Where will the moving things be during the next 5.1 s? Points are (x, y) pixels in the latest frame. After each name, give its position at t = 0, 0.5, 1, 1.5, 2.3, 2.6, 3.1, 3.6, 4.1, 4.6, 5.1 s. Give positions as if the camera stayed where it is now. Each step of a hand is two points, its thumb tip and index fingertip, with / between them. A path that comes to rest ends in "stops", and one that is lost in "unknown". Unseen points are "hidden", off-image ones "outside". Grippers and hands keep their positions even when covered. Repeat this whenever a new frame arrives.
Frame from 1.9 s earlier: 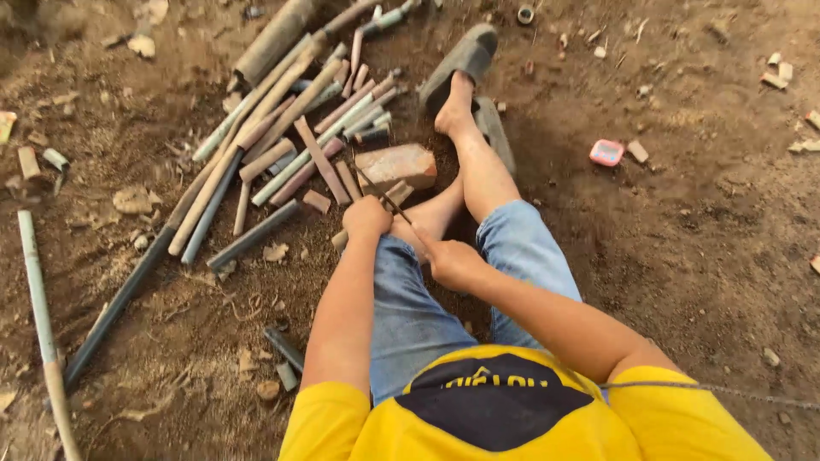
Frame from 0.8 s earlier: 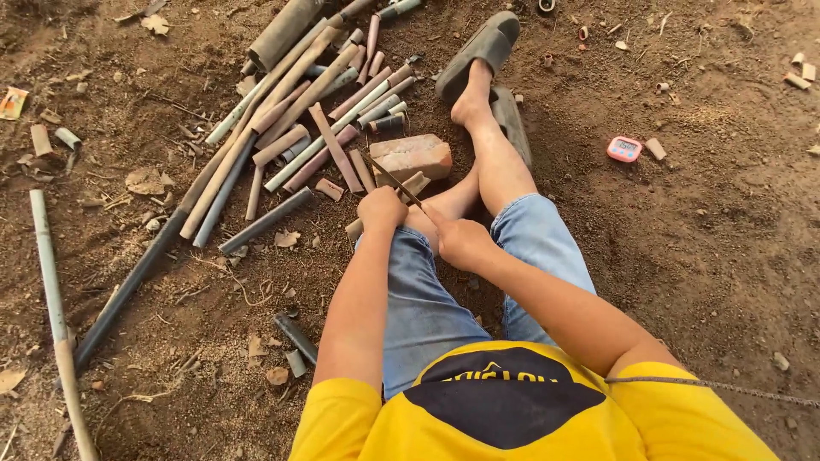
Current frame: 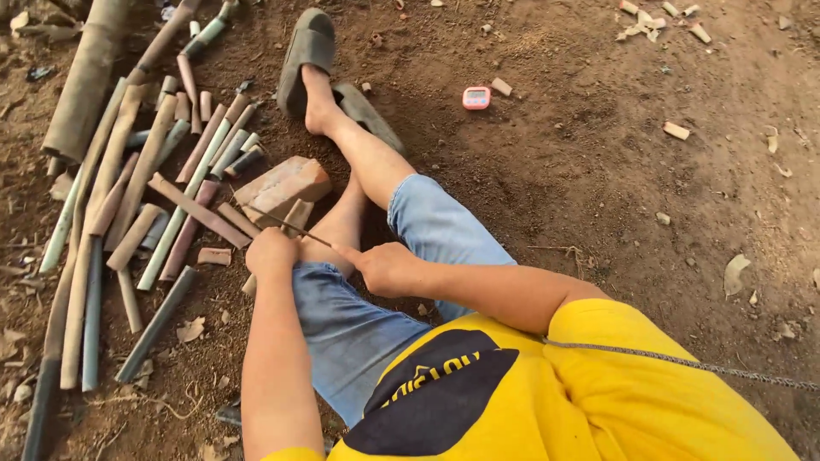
thin hacksaw blade: (290, 227) (296, 225) (294, 222) (296, 228) (286, 224) (306, 231) (303, 224) (299, 222) (299, 222) (293, 217) (299, 220)
short tan split pipe piece: (287, 233) (295, 238) (294, 236) (294, 237) (298, 231) (302, 231) (306, 225) (309, 224) (310, 226) stops
left hand: (291, 241)/(281, 244) (299, 247)/(288, 249) (299, 244)/(286, 247) (300, 246)/(287, 251) (298, 243)/(293, 245) (303, 242)/(297, 244) (307, 236)/(299, 238) (308, 236)/(302, 239) (310, 240)/(304, 241) (314, 239)/(305, 241) (319, 239)/(307, 241)
right hand: (367, 261)/(340, 245) (372, 263)/(341, 245) (373, 263)/(341, 244) (378, 267)/(347, 248) (355, 254)/(339, 236) (379, 269)/(358, 247) (378, 270)/(357, 241) (374, 264)/(346, 237) (369, 264)/(345, 236) (368, 259)/(339, 231) (373, 258)/(347, 231)

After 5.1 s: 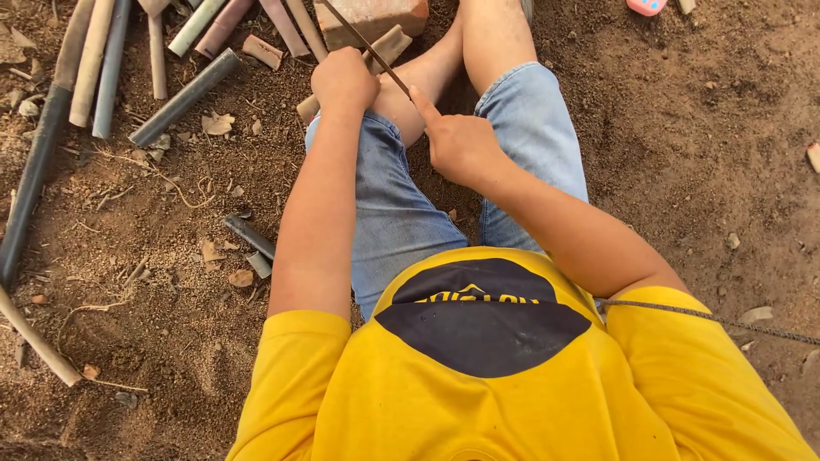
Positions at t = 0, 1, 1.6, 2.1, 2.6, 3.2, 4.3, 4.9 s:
thin hacksaw blade: (366, 46) (386, 59) (375, 43) (358, 34) (356, 39) (382, 62) (397, 47) (405, 40)
short tan split pipe piece: (370, 63) (374, 59) (371, 59) (362, 60) (353, 62) (367, 61) (381, 52) (384, 56)
left hand: (371, 79)/(356, 76) (385, 72)/(362, 71) (376, 74)/(357, 70) (362, 83)/(348, 74) (348, 80)/(341, 75) (365, 78)/(355, 72) (389, 64)/(372, 38) (392, 68)/(371, 42)
right hand: (437, 134)/(419, 87) (439, 134)/(431, 93) (438, 141)/(427, 96) (429, 117)/(401, 76) (433, 128)/(405, 87) (451, 157)/(437, 110) (461, 147)/(450, 100) (462, 142)/(455, 93)

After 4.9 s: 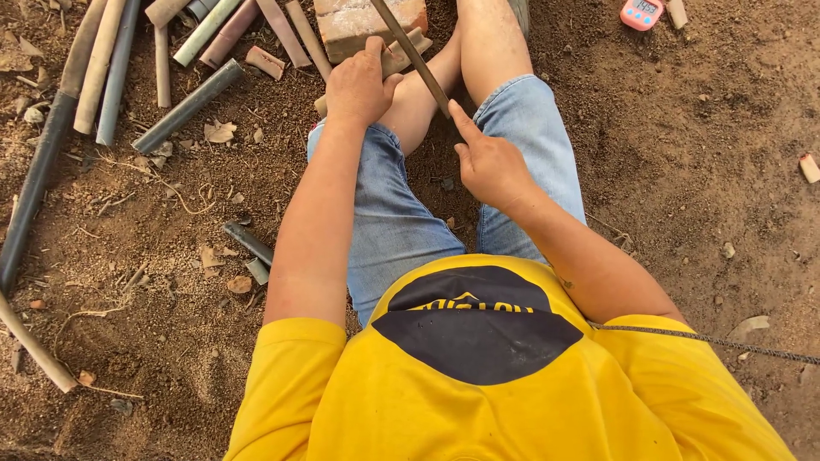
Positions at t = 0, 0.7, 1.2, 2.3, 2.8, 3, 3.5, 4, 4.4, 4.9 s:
thin hacksaw blade: (409, 47) (394, 44) (385, 33) (389, 47) (388, 44) (390, 54) (390, 58) (393, 67) (376, 48) (390, 73)
short tan split pipe piece: (387, 63) (390, 63) (389, 65) (387, 66) (382, 67) (375, 75) (377, 76) (377, 79) (376, 79) (371, 83)
left hand: (394, 74)/(374, 49) (394, 73)/(379, 73) (396, 75)/(381, 75) (394, 76)/(379, 74) (393, 87)/(375, 61) (387, 89)/(369, 66) (387, 92)/(370, 71) (388, 93)/(371, 74) (385, 91)/(369, 75) (382, 96)/(362, 84)
right hand: (463, 149)/(457, 100) (450, 142)/(443, 95) (441, 124)/(429, 78) (447, 142)/(436, 96) (444, 138)/(431, 98) (447, 139)/(434, 103) (447, 142)/(433, 107) (453, 151)/(438, 113) (432, 130)/(420, 93) (448, 158)/(434, 119)

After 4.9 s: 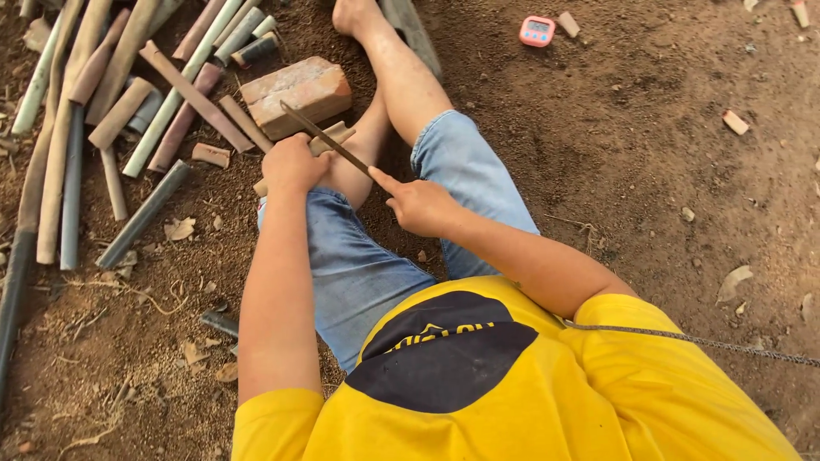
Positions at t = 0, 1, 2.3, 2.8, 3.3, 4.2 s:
thin hacksaw blade: (325, 138) (314, 125) (311, 119) (319, 116) (317, 121) (314, 127)
short tan split pipe piece: (315, 147) (317, 144) (319, 133) (306, 124) stops
left hand: (327, 157)/(308, 150) (329, 158)/(308, 149) (324, 146)/(311, 141) (304, 141)/(292, 123) (315, 136)/(307, 140) (312, 133)/(312, 143)
right hand: (395, 201)/(375, 169) (385, 190)/(368, 158) (389, 185)/(367, 145) (397, 184)/(383, 145) (400, 193)/(379, 157) (402, 200)/(379, 166)

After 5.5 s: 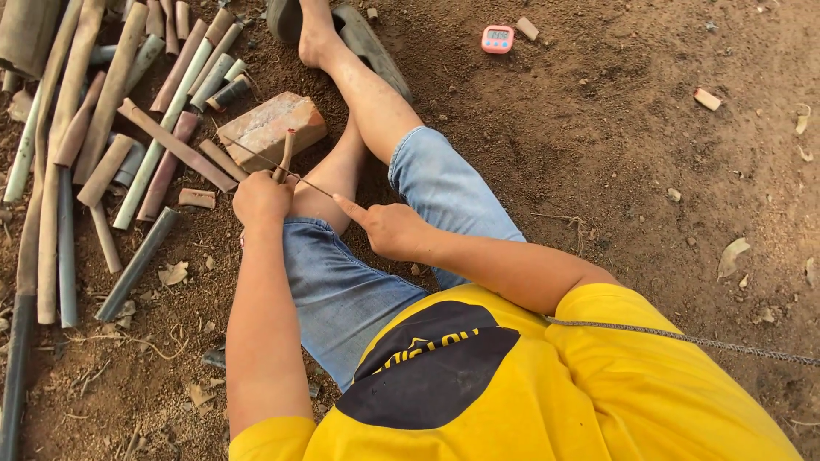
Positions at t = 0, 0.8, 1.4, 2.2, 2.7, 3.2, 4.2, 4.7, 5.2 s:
thin hacksaw blade: (277, 166) (272, 169) (278, 171) (263, 162) (267, 163) (289, 168) (298, 168) (299, 171) (292, 169)
short tan split pipe piece: (279, 175) (271, 175) (280, 174) (281, 172) (281, 171) (280, 167) (292, 160) (284, 168) (284, 171)
left hand: (286, 183)/(275, 189) (277, 185)/(269, 189) (284, 185)/(273, 190) (281, 186)/(276, 187) (282, 185)/(277, 185) (281, 181)/(278, 181) (297, 170)/(289, 175) (289, 176)/(282, 178) (291, 180)/(281, 180)
right hand: (371, 224)/(339, 195) (365, 214)/(330, 193) (374, 209)/(342, 191) (343, 197)/(311, 178) (350, 195)/(317, 176) (376, 201)/(349, 183) (372, 230)/(363, 198) (380, 217)/(365, 204) (373, 213)/(352, 193)

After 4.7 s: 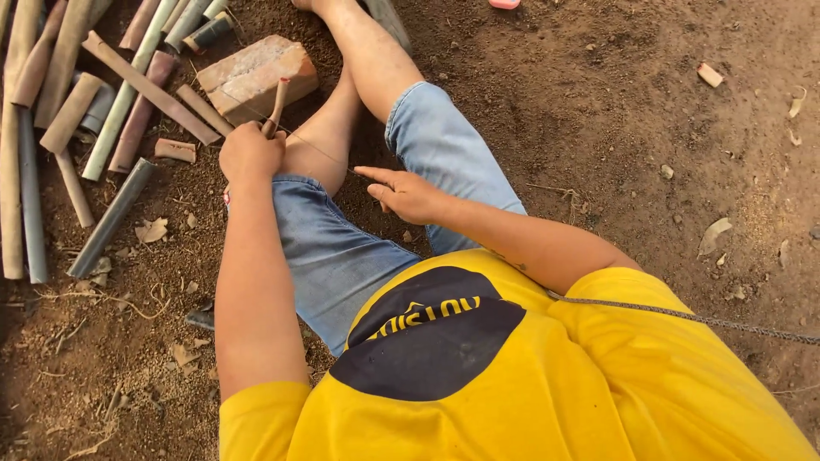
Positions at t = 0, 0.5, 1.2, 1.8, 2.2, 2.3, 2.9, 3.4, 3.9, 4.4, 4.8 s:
thin hacksaw blade: (287, 132) (280, 129) (258, 125) (257, 123) (260, 124) (255, 121) (262, 125) (262, 124) (264, 125) (268, 126) (270, 129)
left hand: (274, 138)/(267, 140) (277, 143)/(266, 143) (273, 150)/(269, 148) (264, 150)/(260, 154) stops
right hand: (374, 187)/(358, 172) (367, 182)/(345, 159) (358, 178)/(325, 153) (355, 177)/(323, 161) (358, 180)/(319, 158) (354, 181)/(313, 157) (352, 186)/(317, 154) (348, 193)/(318, 153) (348, 200)/(319, 154) (350, 203)/(323, 156) (357, 210)/(331, 166)

